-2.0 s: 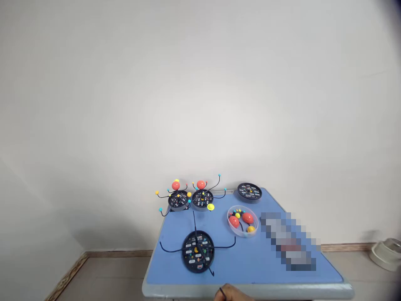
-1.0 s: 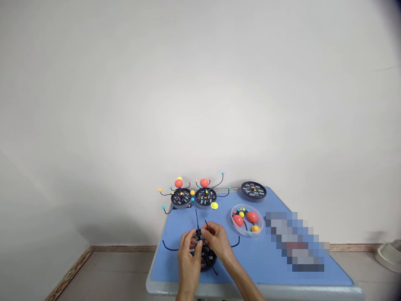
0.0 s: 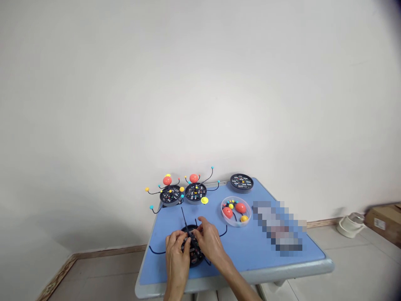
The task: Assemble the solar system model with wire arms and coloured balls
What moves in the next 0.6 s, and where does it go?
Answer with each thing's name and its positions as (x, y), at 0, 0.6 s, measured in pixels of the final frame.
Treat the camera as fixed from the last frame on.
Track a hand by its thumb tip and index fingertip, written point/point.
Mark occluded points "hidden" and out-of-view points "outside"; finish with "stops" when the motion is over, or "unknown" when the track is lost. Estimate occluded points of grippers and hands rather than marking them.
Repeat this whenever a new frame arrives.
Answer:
left hand: (189, 234)/(191, 236) (187, 271)/(189, 263)
right hand: (197, 230)/(193, 220) (246, 211)/(244, 217)

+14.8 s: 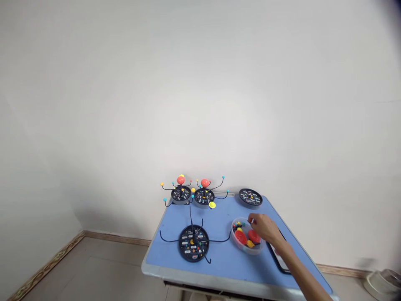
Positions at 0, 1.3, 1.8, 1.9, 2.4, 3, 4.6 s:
small black hub connector: hidden (235, 297) (221, 300) (220, 298) (215, 296) (214, 287) hidden
right hand: (255, 223)/(248, 223) (235, 298)/(232, 300) (224, 300)/outside (223, 300)/outside outside/(217, 299) outside outside/(243, 294)

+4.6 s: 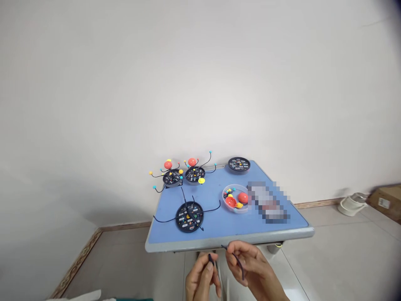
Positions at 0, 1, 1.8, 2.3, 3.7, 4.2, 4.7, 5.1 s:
curved black wire arm: (238, 260) (229, 257) (228, 263) (226, 267) hidden hidden (215, 251) (195, 262)
small black hub connector: hidden (209, 273) (207, 276) (208, 281) hidden hidden (199, 266) (206, 292)
right hand: (239, 260)/(227, 253) (226, 261)/(222, 263) (223, 266)/(221, 270) (222, 269)/(219, 274) unknown

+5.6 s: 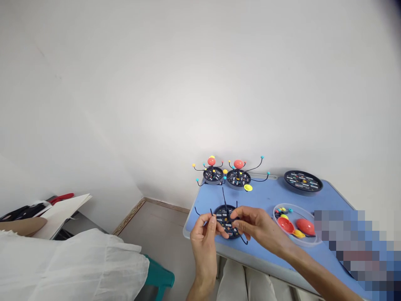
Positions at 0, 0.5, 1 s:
curved black wire arm: (234, 220) (228, 210) (228, 208)
left hand: (214, 214)/(217, 220) (219, 207)/(220, 211) (216, 207)/(219, 209)
right hand: (230, 221)/(233, 222) (231, 209)/(223, 208) (230, 208)/(223, 210)

